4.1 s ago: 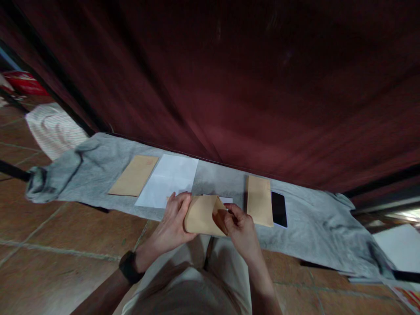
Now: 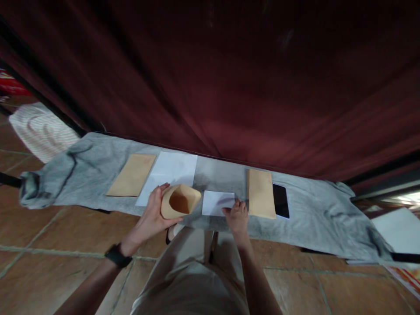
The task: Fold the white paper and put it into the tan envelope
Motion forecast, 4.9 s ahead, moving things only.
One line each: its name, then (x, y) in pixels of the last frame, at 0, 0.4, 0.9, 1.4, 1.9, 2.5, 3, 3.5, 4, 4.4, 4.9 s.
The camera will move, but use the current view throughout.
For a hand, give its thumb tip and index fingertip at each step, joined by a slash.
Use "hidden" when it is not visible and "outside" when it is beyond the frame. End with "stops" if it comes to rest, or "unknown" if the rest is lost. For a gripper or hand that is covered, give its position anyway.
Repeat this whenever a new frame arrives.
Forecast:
tan envelope: (178, 201) (183, 205) (174, 198) (174, 197) (173, 198) (174, 198) (176, 197) (181, 198) (191, 200) stops
folded white paper: (219, 203) (218, 204) (218, 203) (217, 203) (224, 203) (227, 203) (219, 208) (218, 209) (222, 211) stops
left hand: (183, 216)/(168, 185) (184, 218)/(172, 191) (181, 211)/(191, 188) (180, 211)/(188, 187) (180, 211)/(186, 189) (182, 211)/(187, 188) (184, 212)/(193, 189) (187, 214)/(201, 191) (192, 219)/(209, 194) (206, 231)/(219, 205) (205, 225)/(221, 200)
right hand: (226, 209)/(235, 201) (228, 208)/(236, 202) (229, 207)/(235, 202) (229, 206)/(232, 206) (239, 213)/(238, 211) (242, 209)/(242, 210) (236, 213)/(233, 210) (230, 212)/(227, 213) (228, 209)/(227, 218) (227, 212)/(225, 216) (226, 214)/(226, 219)

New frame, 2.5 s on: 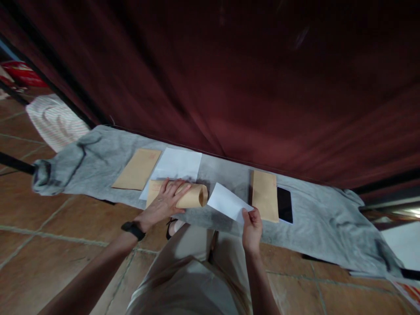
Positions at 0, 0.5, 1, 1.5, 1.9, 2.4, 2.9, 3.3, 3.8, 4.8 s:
tan envelope: (177, 194) (179, 193) (184, 195) (194, 197) (196, 197) (196, 199) (200, 197) (202, 198) (204, 198) (211, 196)
folded white paper: (230, 203) (221, 207) (220, 208) (224, 211) (224, 212) (223, 213) (226, 212) (228, 209) (230, 206) hidden
left hand: (184, 207)/(190, 186) (186, 209)/(196, 186) (189, 212)/(204, 189) (194, 216)/(212, 192) (207, 230)/(221, 204) (206, 223)/(224, 200) (210, 220)/(229, 202) (215, 221)/(229, 198) stops
right hand: (244, 211)/(244, 211) (238, 214)/(235, 211) (232, 213)/(229, 214) (230, 209)/(228, 218) (229, 212)/(227, 216) (228, 214)/(228, 219) (227, 213)/(225, 216) (226, 213)/(225, 219) (226, 211)/(224, 214) (229, 211)/(225, 207)

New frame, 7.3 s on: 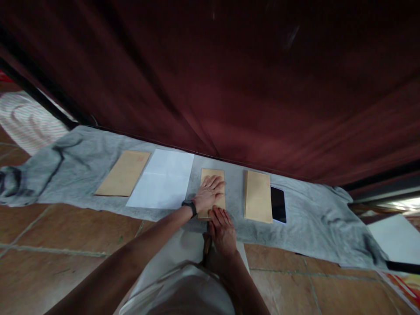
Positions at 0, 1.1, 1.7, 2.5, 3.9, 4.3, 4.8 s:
left hand: (222, 195)/(225, 185) (204, 221)/(209, 217) (201, 226)/(210, 221) (205, 225)/(211, 218) (206, 231)/(214, 218) stops
right hand: (212, 224)/(209, 211) (216, 224)/(211, 216) (219, 224)/(213, 221) (220, 222)/(216, 220) (214, 227)/(212, 213) (209, 231)/(211, 215) (215, 230)/(217, 216)

